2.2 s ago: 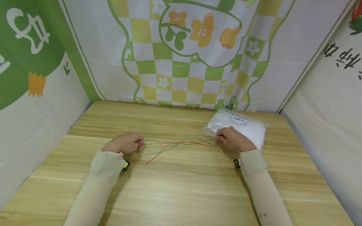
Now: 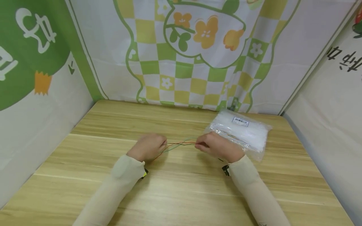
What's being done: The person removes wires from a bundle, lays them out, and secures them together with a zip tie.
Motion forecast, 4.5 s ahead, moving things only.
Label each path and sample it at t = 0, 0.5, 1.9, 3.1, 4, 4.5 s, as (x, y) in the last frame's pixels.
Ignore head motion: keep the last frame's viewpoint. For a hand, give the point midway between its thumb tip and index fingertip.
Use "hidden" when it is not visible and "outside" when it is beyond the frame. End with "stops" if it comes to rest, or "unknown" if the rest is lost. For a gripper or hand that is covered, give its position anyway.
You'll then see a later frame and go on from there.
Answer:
brown wire: hidden hidden (183, 148) (181, 137) (184, 135) (186, 135)
left hand: (157, 144) (167, 149) (170, 151) (163, 145) (148, 140) (146, 140)
right hand: (191, 147) (179, 152) (186, 148) (208, 134) (215, 133) (217, 133)

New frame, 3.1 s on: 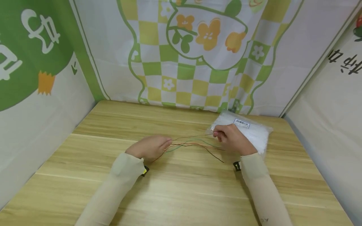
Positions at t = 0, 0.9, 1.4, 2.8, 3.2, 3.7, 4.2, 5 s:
left hand: (165, 145) (150, 141) (147, 140) (139, 140) (143, 142) (139, 140) (145, 138) (162, 148)
right hand: (209, 135) (216, 135) (219, 134) (217, 139) (215, 141) (216, 142) (216, 140) (198, 145)

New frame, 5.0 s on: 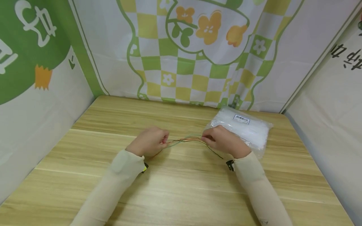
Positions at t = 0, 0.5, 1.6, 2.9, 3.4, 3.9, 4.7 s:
left hand: (162, 144) (172, 148) (177, 154) (169, 146) (157, 140) (151, 138) (145, 139)
right hand: (197, 141) (178, 150) (181, 150) (192, 144) (206, 135) (209, 136) (210, 136)

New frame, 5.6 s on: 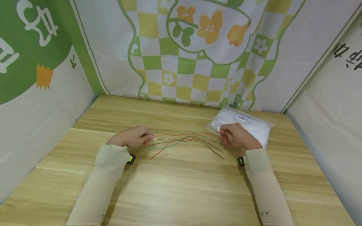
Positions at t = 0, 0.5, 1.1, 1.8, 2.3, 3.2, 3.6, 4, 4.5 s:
left hand: (145, 140) (145, 135) (147, 124) (154, 140) (163, 135) (148, 135) (148, 133) (149, 133) (149, 138)
right hand: (216, 135) (218, 133) (210, 136) (210, 134) (204, 137) (212, 131) (213, 133) (214, 133) (213, 137)

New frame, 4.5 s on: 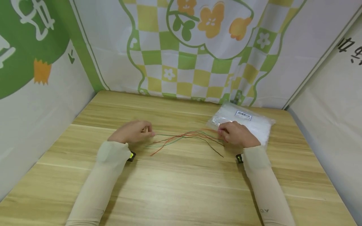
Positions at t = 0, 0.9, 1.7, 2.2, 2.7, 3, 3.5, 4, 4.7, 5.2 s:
yellow wire: hidden hidden (177, 140) (176, 140) (183, 135) (183, 139) (186, 135) (186, 132) (190, 129) (195, 139)
left hand: (149, 135) (167, 140) (178, 144) (176, 144) (174, 144) (175, 144) (171, 144) (165, 140) (151, 136) (156, 132)
right hand: (214, 134) (189, 139) (176, 139) (176, 138) (186, 133) (183, 139) (196, 132) (205, 128) (216, 127) (209, 129)

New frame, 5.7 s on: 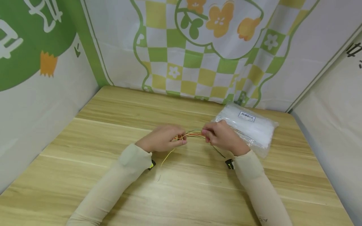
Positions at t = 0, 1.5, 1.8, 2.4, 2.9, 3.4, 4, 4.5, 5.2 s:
yellow wire: (179, 142) (183, 132) (184, 132) (184, 134) stops
left hand: (180, 142) (153, 131) (155, 133) (152, 132) (160, 133) (169, 138) (176, 144) stops
right hand: (197, 134) (211, 135) (210, 137) (213, 136) (207, 134) (185, 139) (175, 144) (177, 144) (188, 140)

